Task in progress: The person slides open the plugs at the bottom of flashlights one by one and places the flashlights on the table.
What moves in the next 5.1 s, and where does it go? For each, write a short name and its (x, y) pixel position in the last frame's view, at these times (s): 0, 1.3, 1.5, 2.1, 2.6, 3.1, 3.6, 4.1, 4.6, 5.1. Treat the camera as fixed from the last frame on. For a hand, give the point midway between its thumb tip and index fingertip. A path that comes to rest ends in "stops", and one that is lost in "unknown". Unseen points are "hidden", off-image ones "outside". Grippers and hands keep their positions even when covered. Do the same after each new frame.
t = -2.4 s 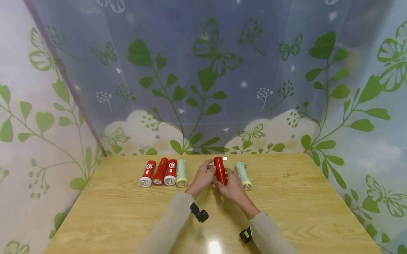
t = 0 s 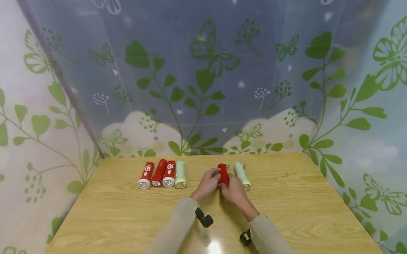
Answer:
left hand: (220, 169) (218, 167) (214, 165) (193, 162) (173, 166) (158, 171) (151, 176) (150, 178) stops
right hand: (222, 179) (223, 170) (221, 169) (215, 162) (206, 162) (198, 162) (192, 166) (187, 169) (185, 170) (181, 176)

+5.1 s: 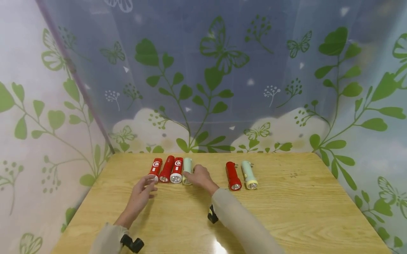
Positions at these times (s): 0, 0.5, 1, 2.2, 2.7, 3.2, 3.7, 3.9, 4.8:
mint green flashlight with yellow rim: (188, 171) (188, 171) (193, 169) (200, 160) (200, 162) (200, 163) (202, 164) stops
left hand: (158, 176) (157, 177) (161, 174) (183, 162) (189, 154) (193, 150) (197, 150) stops
right hand: (189, 173) (190, 173) (195, 169) (202, 163) (202, 164) (201, 166) (203, 168) stops

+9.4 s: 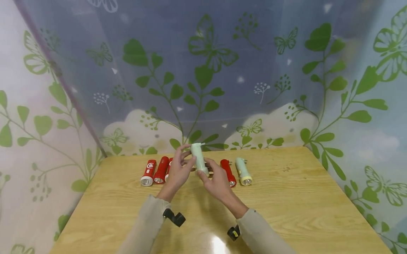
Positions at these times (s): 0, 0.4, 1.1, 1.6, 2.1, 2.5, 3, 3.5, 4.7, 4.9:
mint green flashlight with yellow rim: (200, 159) (201, 160) (204, 164) (203, 168) (205, 169) (206, 170) (206, 171) stops
left hand: (194, 149) (198, 152) (202, 156) (202, 160) (204, 162) (205, 163) (206, 164) (207, 166) stops
right hand: (200, 163) (201, 162) (203, 167) (202, 171) (204, 173) (204, 174) (206, 176) stops

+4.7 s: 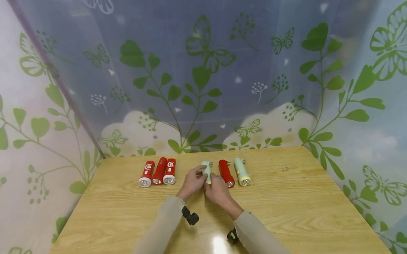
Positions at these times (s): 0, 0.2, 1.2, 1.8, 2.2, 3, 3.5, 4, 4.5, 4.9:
red flashlight with white logo and rim: (170, 171) (170, 171) (170, 171) (170, 171) (170, 171) (170, 171) (169, 170) (171, 170) (172, 167) (176, 163)
left hand: (207, 168) (207, 168) (203, 163) (176, 167) (162, 180) (153, 190) (153, 190) (154, 189) (157, 184) (161, 179)
right hand: (207, 178) (206, 178) (208, 170) (198, 162) (186, 160) (174, 169) (170, 173) (172, 174) (174, 173) (176, 170)

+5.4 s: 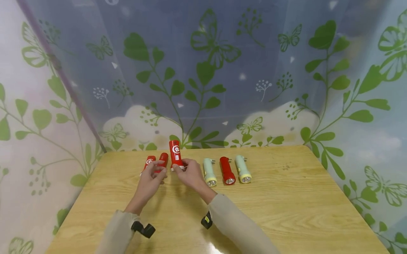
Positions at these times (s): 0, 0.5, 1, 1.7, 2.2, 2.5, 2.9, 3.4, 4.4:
red flashlight with white logo and rim: (176, 155) (175, 157) (177, 161) (182, 164) stops
left hand: (167, 163) (168, 152) (172, 148) (177, 151) stops
right hand: (177, 162) (176, 165) (179, 169) (184, 172) stops

